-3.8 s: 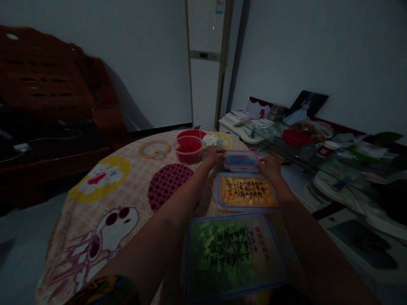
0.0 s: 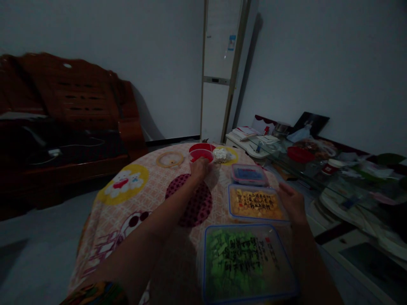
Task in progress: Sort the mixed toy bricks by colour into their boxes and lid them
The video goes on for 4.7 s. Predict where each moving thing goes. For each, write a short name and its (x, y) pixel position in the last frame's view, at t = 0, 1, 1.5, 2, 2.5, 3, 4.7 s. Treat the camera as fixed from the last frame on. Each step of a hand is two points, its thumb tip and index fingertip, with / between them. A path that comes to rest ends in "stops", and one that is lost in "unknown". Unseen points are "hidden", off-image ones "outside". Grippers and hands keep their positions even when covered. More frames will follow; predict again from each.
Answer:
round clear tub of red bricks: (202, 158) (200, 183) stops
round clear lid with orange rim: (170, 160) (170, 159) (166, 154) (183, 150) (200, 174) stops
left hand: (209, 164)/(210, 164) (171, 168)/(172, 164) (164, 153)/(167, 155) (164, 137)/(164, 141) (184, 166)/(183, 165) (188, 168)/(185, 165) (190, 170)/(195, 166)
right hand: (276, 188)/(277, 183) (282, 195)/(282, 193) (281, 195)/(282, 193) (282, 196)/(282, 193) (282, 197)/(282, 193) (234, 179)/(230, 170) unknown

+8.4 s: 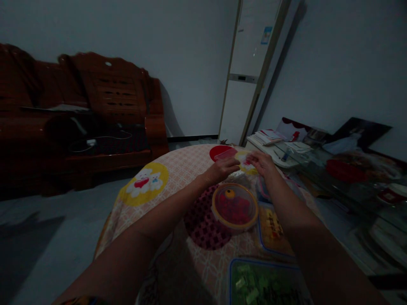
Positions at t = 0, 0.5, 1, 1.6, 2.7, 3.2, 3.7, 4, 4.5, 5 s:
clear zip bag of white bricks: (236, 171) (235, 171) (232, 173) (231, 173) (230, 173) (230, 173) (230, 175) (231, 176) (226, 173) (227, 173)
left hand: (235, 169)/(239, 172) (235, 180)/(240, 181) (218, 168)/(215, 163) (216, 166)/(215, 166) (217, 166)/(217, 166) (217, 167)/(216, 166) (214, 164)/(214, 163) (219, 172)/(216, 169) (213, 168)/(211, 164) (212, 168)/(210, 158)
right hand: (249, 152)/(252, 152) (247, 165)/(248, 161) (248, 169)/(248, 167) (250, 168)/(246, 164) (234, 157)/(236, 158) (233, 158)/(236, 158) (242, 167)/(245, 168) (246, 174)/(245, 168) (239, 172)/(240, 166) unknown

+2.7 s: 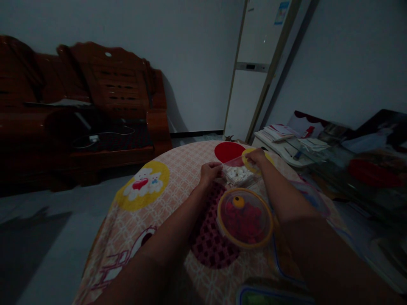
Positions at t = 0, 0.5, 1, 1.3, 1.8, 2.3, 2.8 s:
left hand: (223, 166)/(223, 166) (223, 167)/(222, 166) (220, 163)/(219, 162) (225, 173)/(221, 169) (219, 168)/(216, 163) (217, 168)/(216, 157) (218, 165)/(217, 157)
right hand: (242, 156)/(244, 157) (241, 156)/(244, 157) (251, 168)/(254, 168) (256, 176)/(254, 168) (249, 174)/(249, 166) unknown

